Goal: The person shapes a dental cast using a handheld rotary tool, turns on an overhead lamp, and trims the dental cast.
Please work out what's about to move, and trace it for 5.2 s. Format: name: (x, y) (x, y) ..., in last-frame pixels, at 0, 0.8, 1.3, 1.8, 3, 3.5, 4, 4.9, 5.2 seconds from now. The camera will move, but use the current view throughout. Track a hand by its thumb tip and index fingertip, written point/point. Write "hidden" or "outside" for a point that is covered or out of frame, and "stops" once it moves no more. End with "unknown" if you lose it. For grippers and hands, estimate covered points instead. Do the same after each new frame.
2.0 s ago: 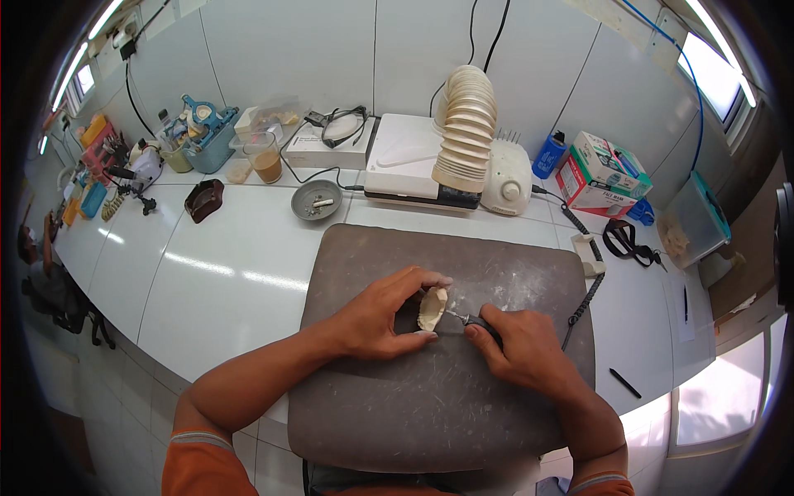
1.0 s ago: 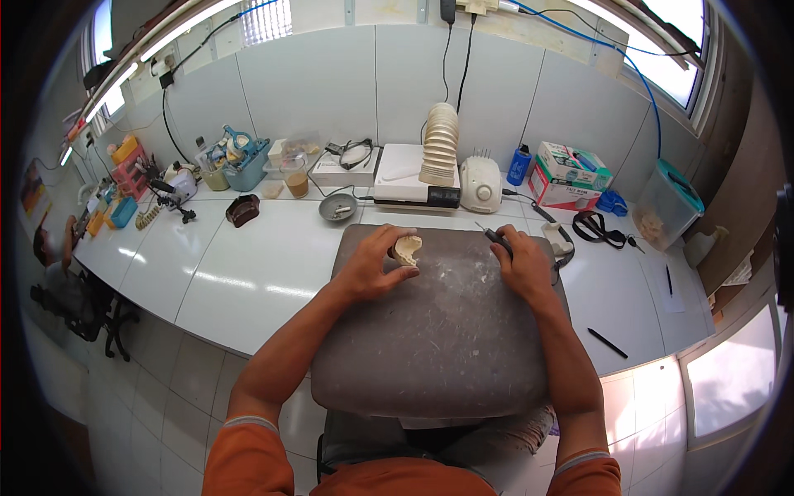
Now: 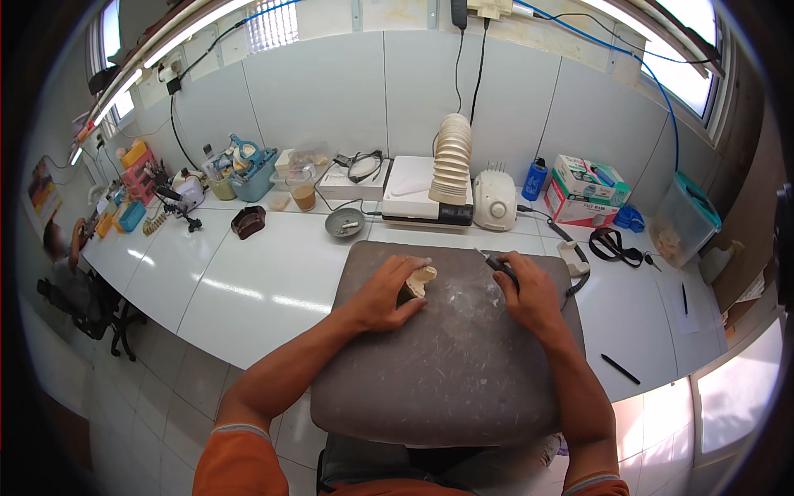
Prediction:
cream plaster dental cast: (421, 281) (432, 304) stops
corded handheld rotary tool: (501, 268) (473, 315) stops
left hand: (421, 304)/(426, 263) (425, 324)/(445, 286) (424, 332)/(448, 290) (425, 332)/(447, 289) stops
right hand: (495, 274)/(501, 261) (464, 316)/(482, 322) stops

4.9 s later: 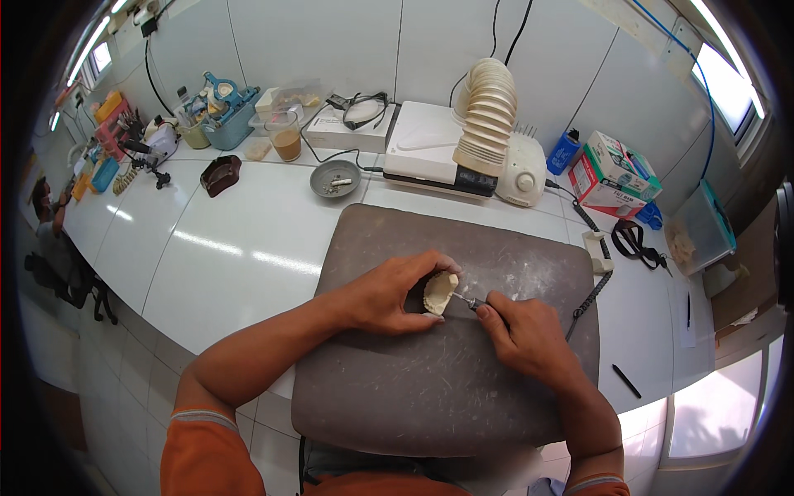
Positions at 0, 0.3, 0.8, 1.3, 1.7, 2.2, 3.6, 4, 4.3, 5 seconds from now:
cream plaster dental cast: (439, 293) (436, 291) (437, 294) (435, 296) (434, 291) (432, 288) (416, 269) (417, 280) (417, 282) (434, 287)
corded handheld rotary tool: (488, 309) (485, 311) (484, 312) (490, 310) (491, 309) (492, 308) (504, 281) (496, 290) (489, 303) (495, 314)
left hand: (435, 325)/(456, 275) (435, 323)/(458, 270) (436, 325)/(461, 275) (437, 326)/(464, 276) (438, 328)/(464, 266) (436, 322)/(456, 264) (414, 303)/(428, 258) (414, 318)/(436, 254) (416, 317)/(437, 264) (435, 317)/(447, 266)
right hand: (480, 310)/(496, 320) (478, 311)/(494, 320) (476, 314)/(494, 323) (482, 310)/(499, 320) (482, 309)/(499, 318) (483, 308)/(499, 317) (497, 277)/(505, 289) (488, 289)/(499, 299) (480, 302)/(494, 311) (485, 317)/(502, 323)

